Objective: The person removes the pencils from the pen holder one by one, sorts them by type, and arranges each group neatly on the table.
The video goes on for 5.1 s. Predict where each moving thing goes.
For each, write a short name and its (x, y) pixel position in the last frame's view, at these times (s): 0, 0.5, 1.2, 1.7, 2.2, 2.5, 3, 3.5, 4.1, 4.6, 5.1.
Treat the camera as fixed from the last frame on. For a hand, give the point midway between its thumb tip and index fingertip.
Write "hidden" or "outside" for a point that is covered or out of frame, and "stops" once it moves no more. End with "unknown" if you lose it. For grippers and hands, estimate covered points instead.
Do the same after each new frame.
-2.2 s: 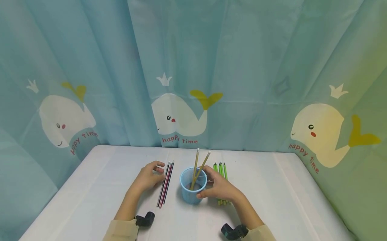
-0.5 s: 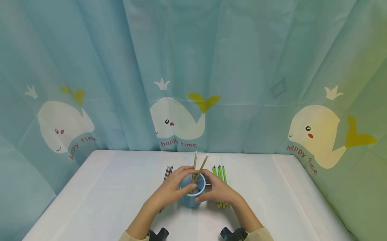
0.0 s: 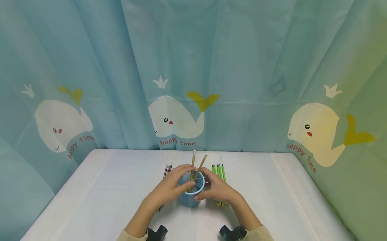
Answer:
yellow pencil with eraser: (192, 171) (189, 169) (183, 164) (174, 157) (164, 158) (162, 159) (160, 161) (158, 163) (155, 172) (154, 182) (154, 186)
left hand: (195, 177) (191, 172) (184, 165) (173, 157) (166, 155) (163, 155) (160, 151) (159, 154) (158, 159) (158, 168) (158, 174)

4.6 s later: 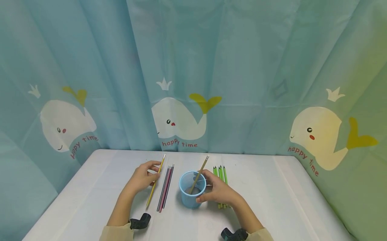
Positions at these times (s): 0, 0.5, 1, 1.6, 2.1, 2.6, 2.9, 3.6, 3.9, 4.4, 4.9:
yellow pencil with eraser: (199, 175) (199, 175) (199, 175) (199, 175) (199, 175) (199, 175) (199, 174) (197, 173) (195, 173) (194, 170) (191, 165)
left hand: (160, 169) (160, 175) (159, 173) (172, 164) (195, 176) (205, 184) (205, 184) (202, 181) (200, 180) (197, 177) (194, 171)

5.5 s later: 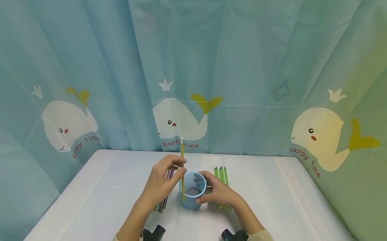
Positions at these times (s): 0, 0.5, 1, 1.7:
yellow pencil with eraser: (183, 170) (178, 167) (169, 164) (153, 163)
left hand: (185, 167) (179, 162) (168, 152) (153, 147)

